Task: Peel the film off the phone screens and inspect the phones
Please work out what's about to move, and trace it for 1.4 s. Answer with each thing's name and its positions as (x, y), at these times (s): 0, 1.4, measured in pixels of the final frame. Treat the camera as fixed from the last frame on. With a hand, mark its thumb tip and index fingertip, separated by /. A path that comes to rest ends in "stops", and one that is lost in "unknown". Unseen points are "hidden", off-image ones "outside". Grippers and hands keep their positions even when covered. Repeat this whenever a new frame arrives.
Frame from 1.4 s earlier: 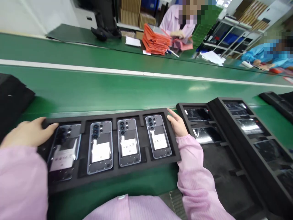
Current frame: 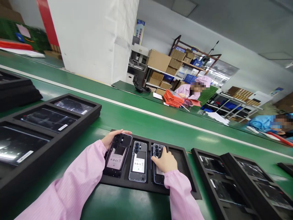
blue smartphone: (158, 168) (142, 161)
blue smartphone: (159, 159) (143, 157)
left hand: (125, 131)/(130, 136) (130, 129)/(137, 131)
right hand: (155, 157)/(164, 149) (137, 156)/(148, 138)

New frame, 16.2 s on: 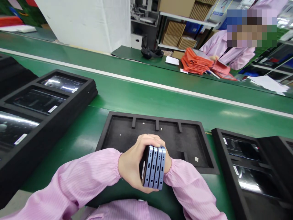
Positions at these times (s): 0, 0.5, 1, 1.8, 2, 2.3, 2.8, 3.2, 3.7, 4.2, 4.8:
blue smartphone: (148, 166) (148, 164) (145, 160) (152, 148) (152, 144) (145, 144) (142, 143) (140, 142) (140, 143) (140, 145) (140, 145)
blue smartphone: (152, 167) (153, 164) (149, 160) (157, 150) (160, 146) (149, 144) (146, 143) (144, 142) (144, 143) (146, 145) (146, 146)
blue smartphone: (157, 167) (158, 164) (153, 160) (161, 151) (163, 147) (153, 145) (150, 143) (148, 142) (149, 143) (151, 146) (150, 147)
blue smartphone: (162, 168) (163, 165) (158, 160) (165, 151) (166, 148) (157, 145) (155, 143) (152, 143) (153, 144) (156, 147) (155, 147)
left hand: (159, 192)/(163, 147) (160, 190)/(162, 144) (154, 185)/(161, 160) (156, 190)/(152, 204) (157, 185)/(170, 168) (158, 123)/(158, 113) (149, 118)/(153, 118) (146, 117)/(151, 116) (142, 130)/(153, 118) (143, 145)/(156, 119) (148, 144)/(155, 120)

